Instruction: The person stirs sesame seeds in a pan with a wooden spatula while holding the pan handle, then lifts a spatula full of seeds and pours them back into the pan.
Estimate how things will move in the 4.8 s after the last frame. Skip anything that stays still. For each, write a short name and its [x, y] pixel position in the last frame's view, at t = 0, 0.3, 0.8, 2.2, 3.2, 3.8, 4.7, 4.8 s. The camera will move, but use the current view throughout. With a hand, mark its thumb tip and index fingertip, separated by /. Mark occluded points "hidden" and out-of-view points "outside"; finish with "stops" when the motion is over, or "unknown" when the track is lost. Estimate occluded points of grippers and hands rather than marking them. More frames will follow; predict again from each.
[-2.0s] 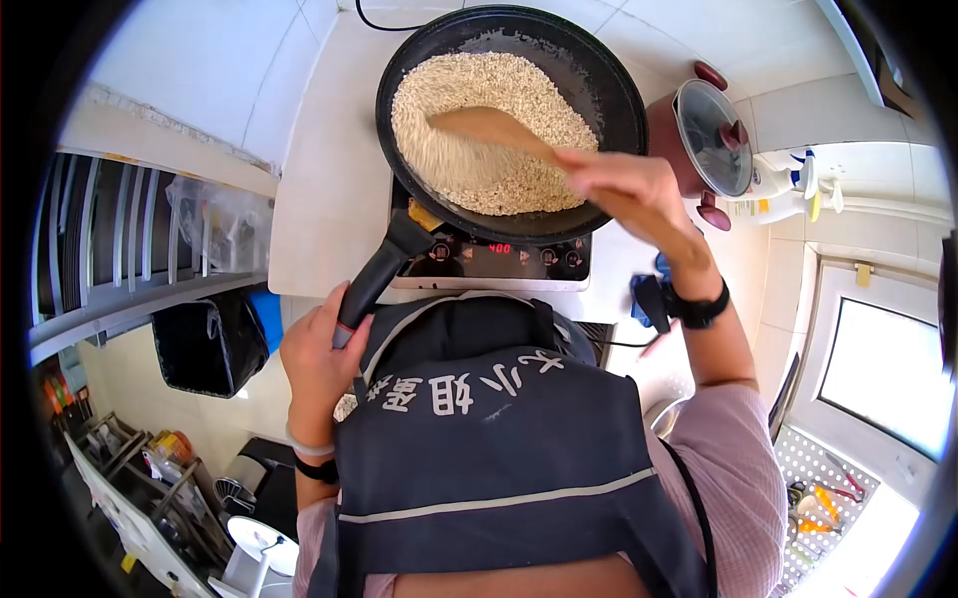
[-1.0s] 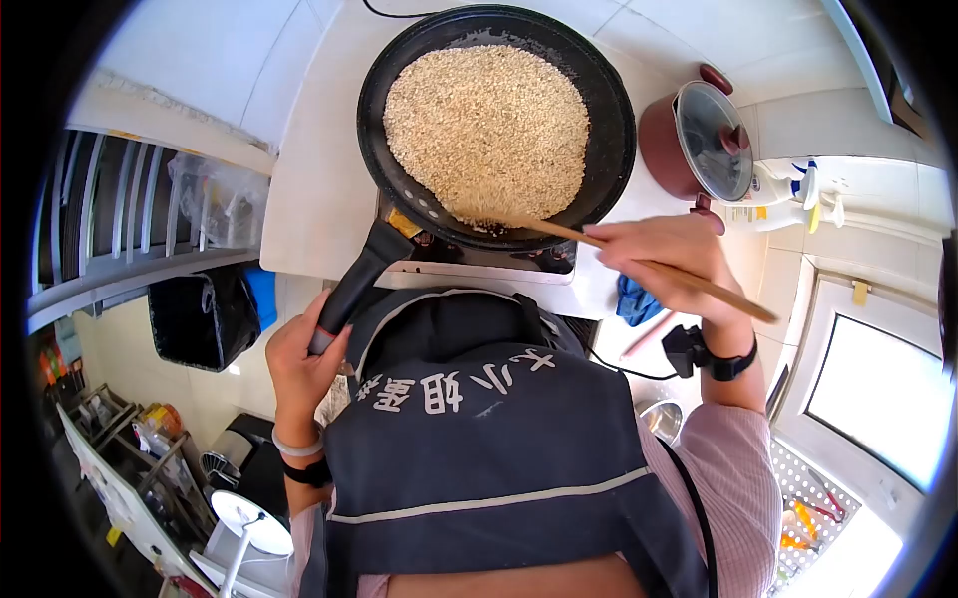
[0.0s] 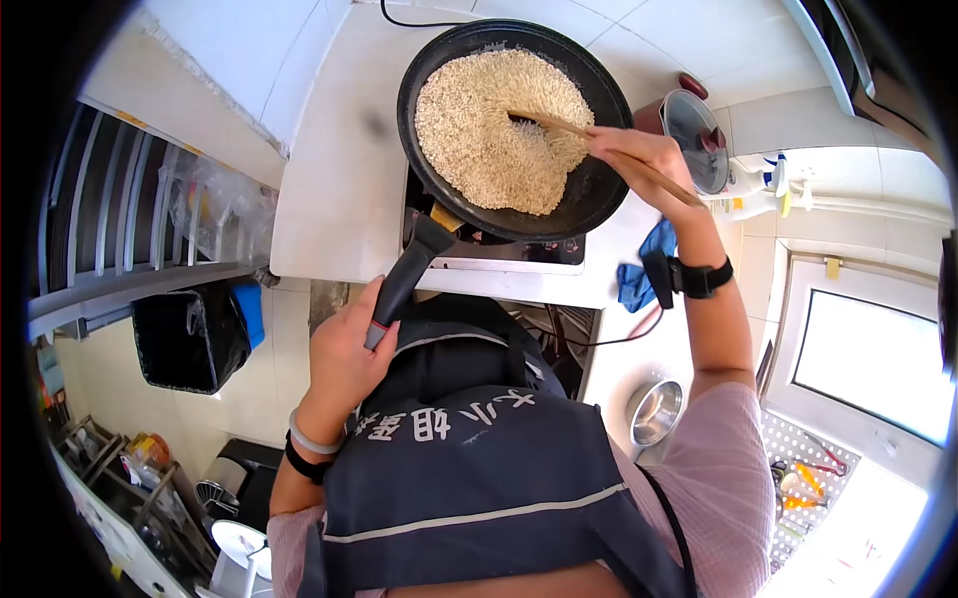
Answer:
wooden spatula: [602, 144] [624, 136] [651, 124] [645, 110] [634, 210] [699, 163] [608, 201] [639, 214]
right hand: [601, 150]/[596, 138] [624, 141]/[623, 129] [648, 106]/[645, 105] [639, 105]/[635, 96] [639, 216]/[632, 206] [701, 154]/[701, 145] [624, 219]/[620, 209] [644, 236]/[644, 227]

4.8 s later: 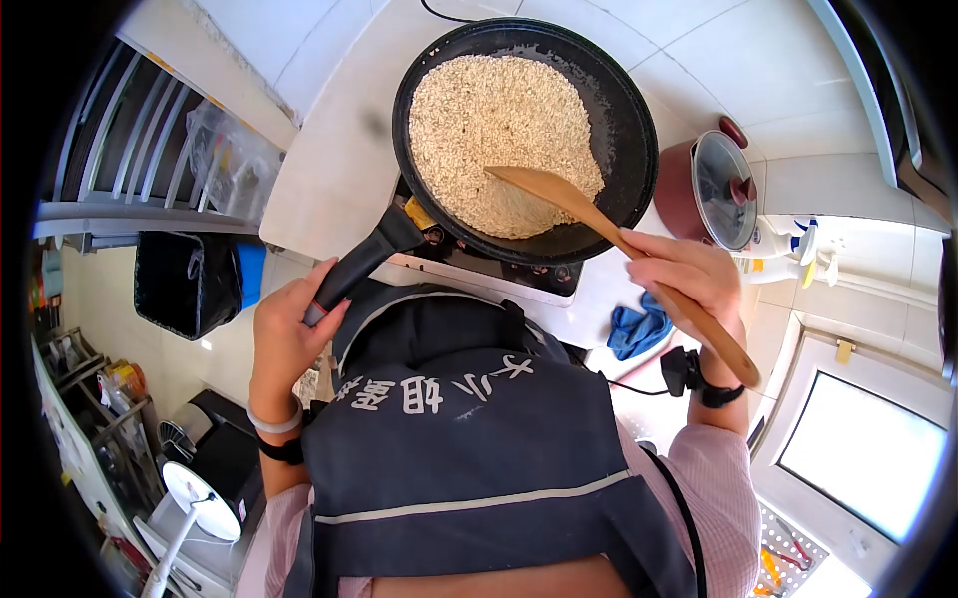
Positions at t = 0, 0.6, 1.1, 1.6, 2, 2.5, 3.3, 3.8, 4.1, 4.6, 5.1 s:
wooden spatula: [629, 247] [626, 135] [648, 89] [668, 242] [617, 258] [662, 156] [610, 127] [647, 266] [596, 189] [719, 235] [638, 116]
right hand: [631, 274]/[632, 263] [620, 122]/[618, 117] [647, 84]/[644, 77] [677, 263]/[671, 245] [620, 275]/[611, 260] [661, 153]/[665, 144] [606, 124]/[601, 112] [642, 290]/[645, 272] [592, 191]/[591, 181] [727, 219]/[728, 215] [628, 100]/[623, 95]

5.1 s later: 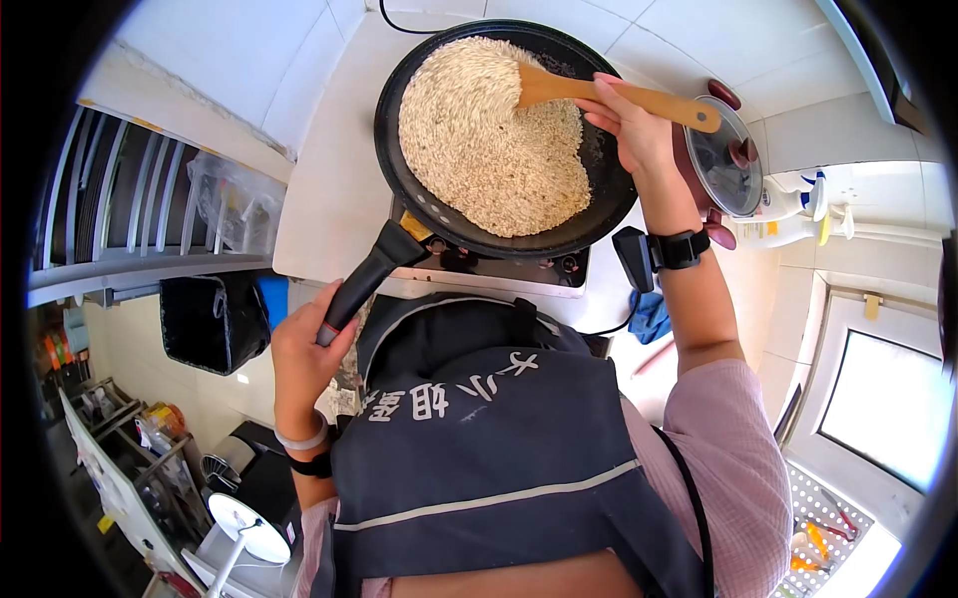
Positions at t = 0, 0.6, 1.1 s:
wooden spatula: [614, 94] [650, 242] [594, 146]
right hand: [600, 80]/[595, 76] [664, 269]/[649, 251] [586, 147]/[582, 137]

